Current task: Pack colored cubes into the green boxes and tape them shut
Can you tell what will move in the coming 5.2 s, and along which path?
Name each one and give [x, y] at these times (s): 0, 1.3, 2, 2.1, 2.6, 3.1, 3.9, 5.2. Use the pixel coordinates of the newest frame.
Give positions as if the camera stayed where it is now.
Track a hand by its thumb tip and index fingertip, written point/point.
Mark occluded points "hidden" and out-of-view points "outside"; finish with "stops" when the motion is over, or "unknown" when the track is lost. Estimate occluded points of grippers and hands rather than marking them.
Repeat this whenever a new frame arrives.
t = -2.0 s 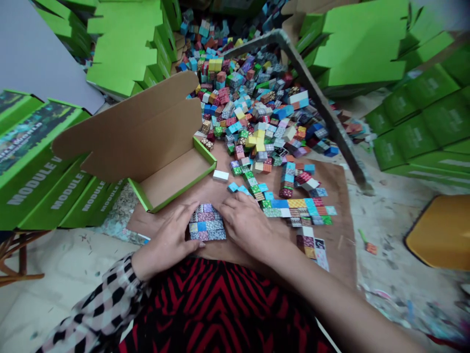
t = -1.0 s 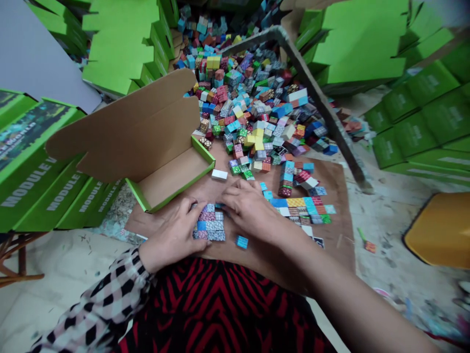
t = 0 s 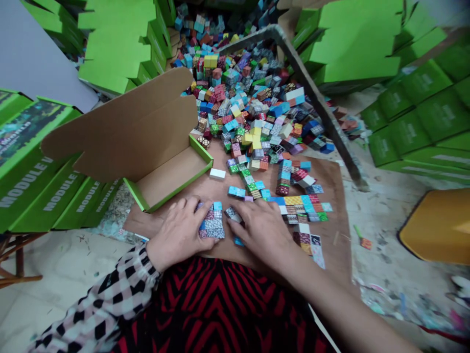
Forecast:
block of blue and purple patterned cubes: [211, 223] [212, 219] [213, 219] [213, 218] [215, 218] [217, 218] [202, 220] [151, 190]
blue striped cube: [239, 241] [225, 208] [225, 209] [225, 209] [225, 209] [225, 209] hidden hidden
grey and white two-cube piece: [233, 215] [227, 223] [227, 223] [227, 223] [227, 223] [227, 223] hidden hidden
left hand: [213, 238]/[213, 204] [214, 234]/[211, 200] [219, 236]/[212, 197] [220, 235]/[213, 198] [221, 236]/[223, 199] [223, 233]/[224, 201] [192, 236]/[197, 197] [154, 215]/[162, 211]
right hand: [231, 217]/[232, 210] [233, 210]/[222, 206] [241, 195]/[237, 193] [238, 194]/[236, 194] [233, 203]/[224, 199] [233, 193]/[233, 192] [218, 231]/[207, 204] [168, 194]/[157, 180]

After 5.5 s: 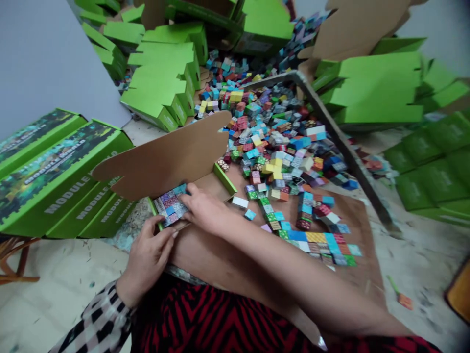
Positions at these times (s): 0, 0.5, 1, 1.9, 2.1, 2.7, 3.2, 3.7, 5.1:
white two-cube piece: [240, 202] [241, 205] [240, 240] hidden hidden [227, 251] [218, 251] hidden [171, 232]
light blue cube: [250, 214] [250, 229] [249, 245] [234, 247] [232, 246] [234, 249] [226, 251] hidden hidden
purple cube: [266, 228] [267, 231] [268, 234] [251, 256] [251, 256] [251, 255] hidden hidden hidden
left hand: [171, 235]/[177, 231] [202, 251]/[215, 240] [245, 251]/[244, 235] [230, 254]/[233, 241] [231, 255]/[233, 241] [230, 256]/[231, 249] [217, 261]/[226, 244] [160, 234]/[159, 224] [167, 223]/[153, 211]
right hand: [184, 213]/[182, 206] [245, 211]/[244, 210] [273, 240]/[263, 230] [199, 205]/[198, 206] unknown

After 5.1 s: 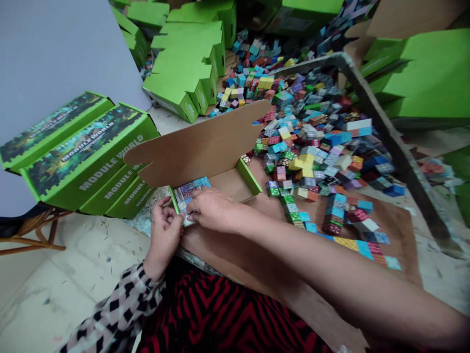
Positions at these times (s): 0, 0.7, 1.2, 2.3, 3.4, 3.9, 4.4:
block of blue and purple patterned cubes: [189, 194] [190, 195] [188, 194] [185, 198] [184, 202] [184, 200] [191, 194]
right hand: [189, 216]/[190, 217] [189, 216]/[193, 218] [190, 211]/[192, 216] [192, 209]/[191, 205] [191, 211]/[192, 204] [192, 212]/[192, 207] [187, 218]/[187, 221]

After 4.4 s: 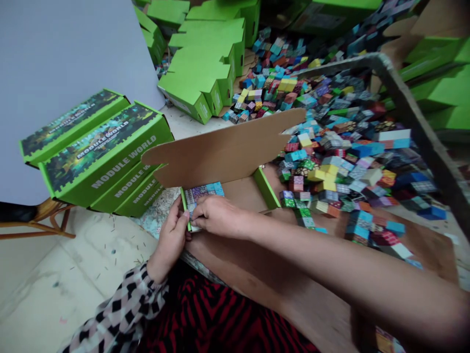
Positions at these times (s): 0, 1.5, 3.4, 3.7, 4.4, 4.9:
open green cardboard box: [224, 179] [225, 181] hidden [225, 181] [233, 185] [233, 185]
block of blue and purple patterned cubes: [200, 197] [202, 197] [209, 208] stops
strip of green patterned cubes: [313, 226] [313, 226] [313, 226] [323, 225] [298, 225] [300, 256]
right hand: [195, 222]/[194, 225] [196, 223]/[195, 225] [232, 223]/[227, 226] [313, 221]/[308, 220] [293, 223]/[301, 224] [316, 222]/[303, 212]

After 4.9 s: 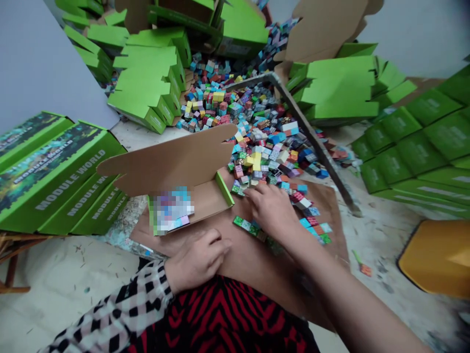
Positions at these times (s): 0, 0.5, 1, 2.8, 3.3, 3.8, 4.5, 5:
strip of green patterned cubes: [247, 227] [247, 227] [247, 227] [247, 227] [258, 230] [255, 235] [242, 244] hidden
left hand: [225, 251]/[234, 246] [224, 246]/[229, 242] [223, 243]/[229, 240] [223, 244]/[228, 241] [255, 242]/[257, 225] [259, 242]/[255, 234] [243, 245]/[247, 245] [264, 258]/[261, 255]
right hand: [252, 198]/[245, 193] [283, 194]/[275, 194] [258, 175]/[260, 172] [269, 184]/[266, 185] [275, 227]/[269, 229] [271, 218]/[259, 215] [275, 217]/[274, 187] [330, 226]/[313, 216]

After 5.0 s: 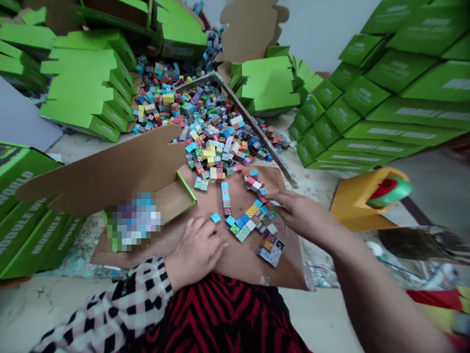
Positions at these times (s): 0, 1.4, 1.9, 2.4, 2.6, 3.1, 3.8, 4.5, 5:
strip of green patterned cubes: hidden [205, 243] [201, 244] [195, 249] [197, 248] [199, 240] [196, 236] stops
small block of dark, orange and white cubes: [271, 249] [266, 262] [222, 271] [207, 266] [206, 265] [198, 259] [196, 254] stops
turquoise cube: [215, 218] [215, 218] [215, 218] [215, 218] [215, 218] [217, 220] [212, 253] stops
turquoise cube: [231, 221] [231, 221] [231, 221] [231, 221] [231, 221] [231, 221] [231, 221] [224, 222] [221, 226]
left hand: [225, 244]/[225, 242] [203, 249]/[207, 238] [192, 257]/[204, 237] [193, 268]/[195, 238] [205, 284]/[197, 239] [199, 271]/[196, 235] [197, 260]/[195, 232] stops
right hand: [274, 202]/[262, 197] [275, 265]/[257, 249] [233, 273]/[219, 264] [219, 271]/[204, 243] [220, 266]/[202, 242] [218, 230]/[212, 224] [217, 247]/[215, 243] [224, 225]/[222, 221] [220, 232]/[221, 227]

